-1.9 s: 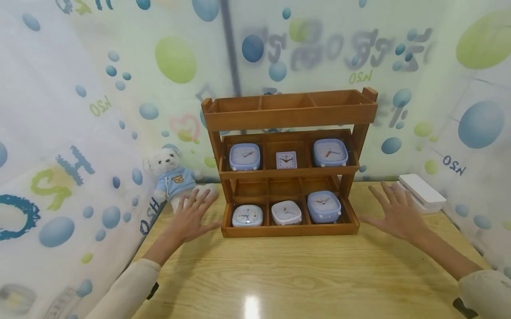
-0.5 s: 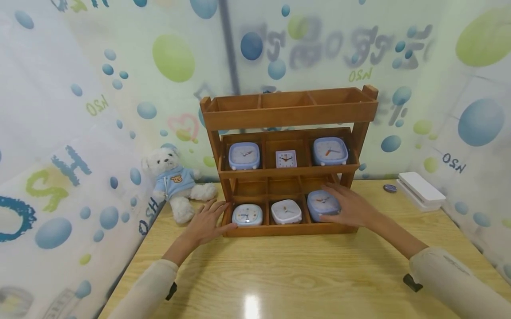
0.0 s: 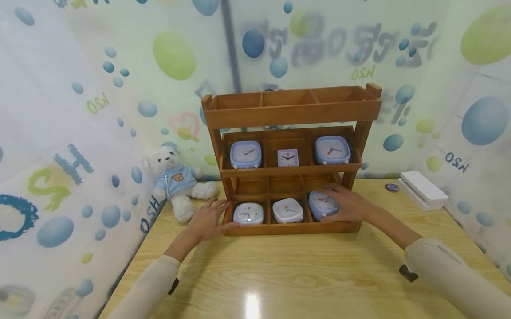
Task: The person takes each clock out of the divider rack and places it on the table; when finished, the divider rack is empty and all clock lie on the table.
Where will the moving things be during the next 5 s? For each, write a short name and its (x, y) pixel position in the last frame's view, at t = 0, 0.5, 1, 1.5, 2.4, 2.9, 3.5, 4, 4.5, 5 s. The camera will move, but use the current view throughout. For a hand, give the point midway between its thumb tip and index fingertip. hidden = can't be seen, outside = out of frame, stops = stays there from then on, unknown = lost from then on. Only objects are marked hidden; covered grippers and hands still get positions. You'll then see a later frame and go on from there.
blue rounded-square alarm clock: (324, 205) (326, 205) (340, 198) (366, 193) (369, 185) stops
right hand: (315, 206) (317, 204) (331, 197) (357, 193) (361, 183) (361, 184) (362, 186) (348, 197) (322, 202) (300, 205)

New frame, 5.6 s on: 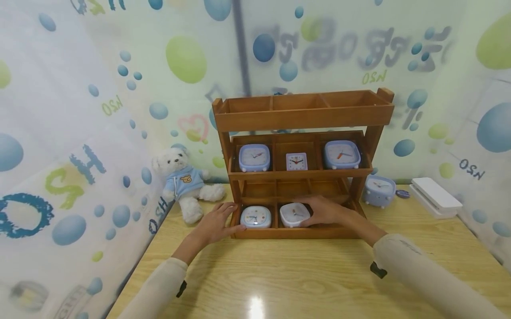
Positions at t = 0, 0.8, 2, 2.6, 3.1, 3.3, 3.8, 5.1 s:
white rounded-square alarm clock: (295, 214) (296, 214) (341, 204) (382, 199) (403, 200) (408, 200) (419, 202) (408, 213)
right hand: (291, 213) (289, 216) (334, 205) (376, 204) (395, 202) (402, 202) (412, 203) (400, 213)

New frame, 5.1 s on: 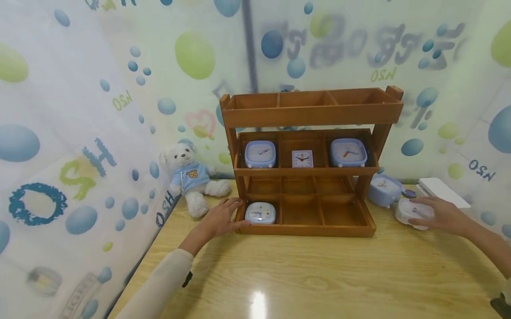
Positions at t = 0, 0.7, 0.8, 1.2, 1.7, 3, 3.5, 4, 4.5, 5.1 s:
right hand: (406, 213) (382, 210) (378, 209) (354, 207) (322, 205) (267, 209) (261, 206) (258, 210) stops

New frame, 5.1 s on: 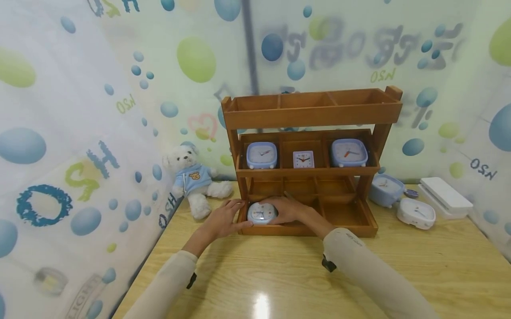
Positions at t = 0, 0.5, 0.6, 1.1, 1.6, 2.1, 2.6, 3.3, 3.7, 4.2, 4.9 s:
pale blue oval alarm clock: (262, 213) (264, 212) (265, 212) (268, 208) (291, 212) (300, 217) (301, 217) (355, 204) (389, 207) (395, 213) (393, 220)
right hand: (259, 214) (258, 214) (259, 214) (264, 210) (287, 213) (297, 218) (297, 221) (354, 209) (386, 213) (391, 219) (387, 224)

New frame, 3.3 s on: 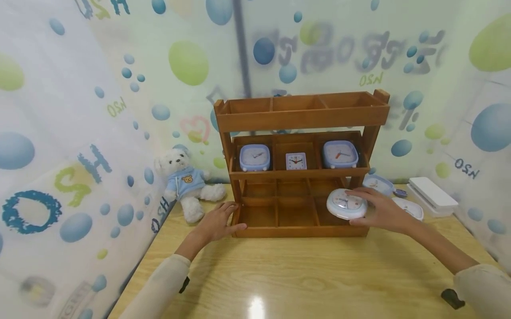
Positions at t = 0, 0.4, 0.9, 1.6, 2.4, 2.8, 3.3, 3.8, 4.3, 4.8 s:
pale blue oval alarm clock: (347, 204) (379, 206) (385, 212) (383, 219) stops
right hand: (345, 209) (376, 212) (381, 218) (378, 224) (377, 209) (370, 187) (357, 163) (348, 158) (334, 155) (330, 157)

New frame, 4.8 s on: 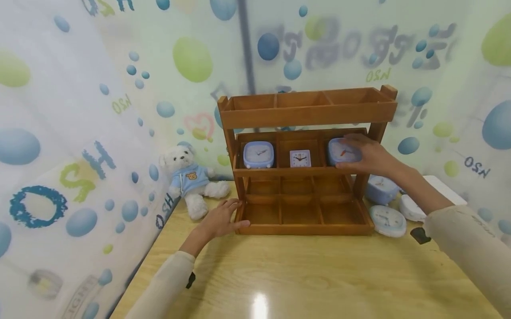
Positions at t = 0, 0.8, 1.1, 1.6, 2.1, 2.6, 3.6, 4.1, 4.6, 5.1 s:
blue alarm clock with red hands: (345, 152) (344, 151) (344, 152) (345, 151) (351, 146) (395, 160) (438, 224) (431, 235) (422, 237) (422, 237)
right hand: (335, 154) (335, 154) (334, 155) (334, 151) (342, 145) (386, 160) (428, 222) (422, 231) (418, 222) (364, 171)

